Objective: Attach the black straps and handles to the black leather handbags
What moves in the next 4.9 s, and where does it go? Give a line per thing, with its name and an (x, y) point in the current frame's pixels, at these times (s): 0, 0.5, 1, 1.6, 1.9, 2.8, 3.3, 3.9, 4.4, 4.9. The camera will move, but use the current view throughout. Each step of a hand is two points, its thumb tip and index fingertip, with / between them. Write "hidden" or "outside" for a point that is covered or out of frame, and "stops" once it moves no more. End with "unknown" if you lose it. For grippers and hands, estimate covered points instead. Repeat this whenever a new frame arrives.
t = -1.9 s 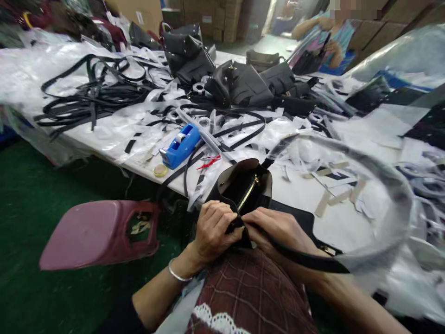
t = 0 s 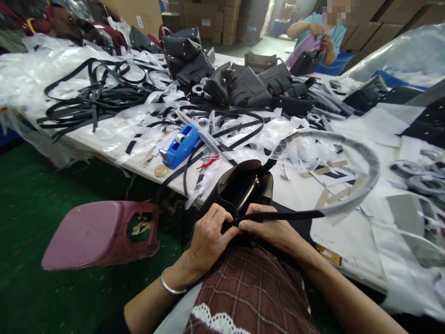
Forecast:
black leather handbag with open top: (245, 199) (247, 200) (244, 203) (240, 198) (240, 198) (254, 193) (253, 192) (253, 192) (254, 189) (253, 189)
plastic-wrapped black handle strap: (373, 162) (374, 160) (381, 172) (324, 160) (327, 159) (351, 170) (364, 189) (366, 193) (366, 189) (365, 194)
left hand: (236, 224)/(230, 224) (232, 223)/(227, 227) (220, 226)/(220, 232) (197, 231)/(193, 235) (200, 226)/(196, 218) (244, 212)/(245, 213) (240, 206)/(240, 206) (238, 202)/(240, 203) (240, 200)/(243, 201) (237, 198)/(240, 196)
right hand: (241, 224)/(250, 224) (238, 229)/(236, 226) (238, 225)/(236, 221) (238, 217)/(239, 216) (241, 219)/(240, 214) (257, 193)/(256, 203) (257, 195)/(248, 199) (254, 195)/(250, 196) (249, 200)/(248, 195) (249, 201)/(247, 196)

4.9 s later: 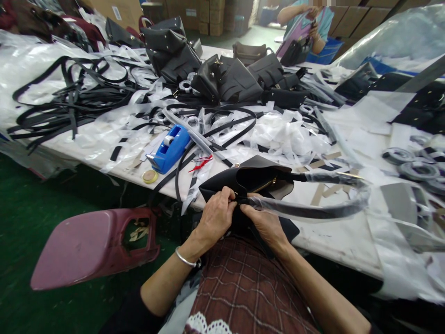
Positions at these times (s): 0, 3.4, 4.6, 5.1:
black leather handbag with gold clasp: (282, 97) (282, 97) (280, 97) (306, 74)
left hand: (232, 202)/(235, 200) (245, 159)/(236, 170) unknown
right hand: (244, 205)/(242, 199) (393, 127)/(378, 132) (277, 95)/(275, 94) (315, 56)/(319, 54)

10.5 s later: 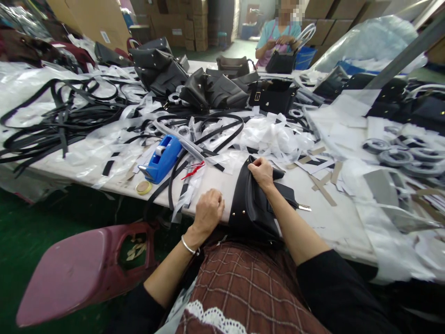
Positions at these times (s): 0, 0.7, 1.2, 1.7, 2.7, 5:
black leather handbag with gold clasp: (257, 199) (250, 198) (237, 159) (269, 204) (260, 216) (260, 216)
left hand: (221, 201)/(223, 199) (238, 194)/(231, 177) (236, 185)/(220, 152) (254, 209)/(259, 198) (245, 203)/(249, 192) (187, 138)/(190, 137)
right hand: (250, 165)/(253, 166) (275, 213)/(279, 227) (287, 176)/(266, 176) (316, 201)/(308, 198) (262, 208)/(257, 199) (262, 212)/(259, 202)

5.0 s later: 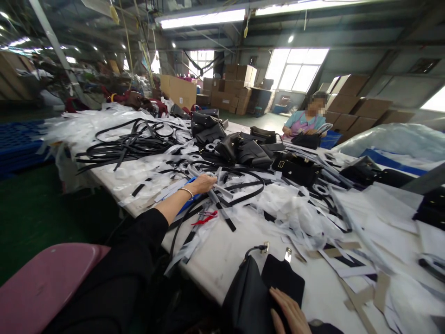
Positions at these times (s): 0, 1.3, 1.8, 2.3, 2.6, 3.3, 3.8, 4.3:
black punched strap in plastic sleeve: (212, 188) (248, 281) (231, 285) (231, 276) (247, 269) (254, 270) (241, 262) (235, 260)
left hand: (212, 185)/(215, 185) (307, 284)/(296, 288) (283, 275)/(281, 283) (283, 278)/(279, 283) (265, 266)/(261, 269) (254, 276)/(245, 271) (243, 267)/(230, 263) (255, 277)/(242, 276)
right hand: (272, 312)/(270, 292) (294, 303)/(288, 315) (360, 324)/(353, 314) (379, 322)/(366, 324) outside outside outside (317, 313)/(301, 310)

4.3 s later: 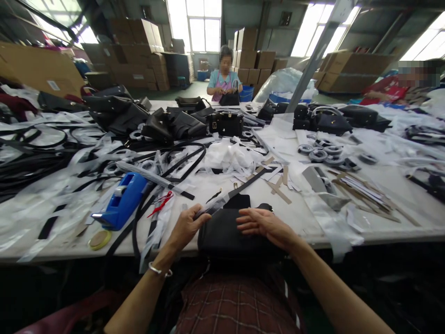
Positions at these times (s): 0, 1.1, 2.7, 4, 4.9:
black punched strap in plastic sleeve: (191, 216) (284, 204) (256, 195) (266, 185) (265, 178)
left hand: (210, 215)/(201, 222) (186, 201)/(198, 204) (175, 202)/(186, 211) (180, 208)/(180, 209) (188, 217)/(186, 218)
right hand: (247, 207)/(242, 213) (290, 210)/(293, 207) (256, 196)/(266, 205) (264, 192)/(265, 192) (268, 183)/(266, 176)

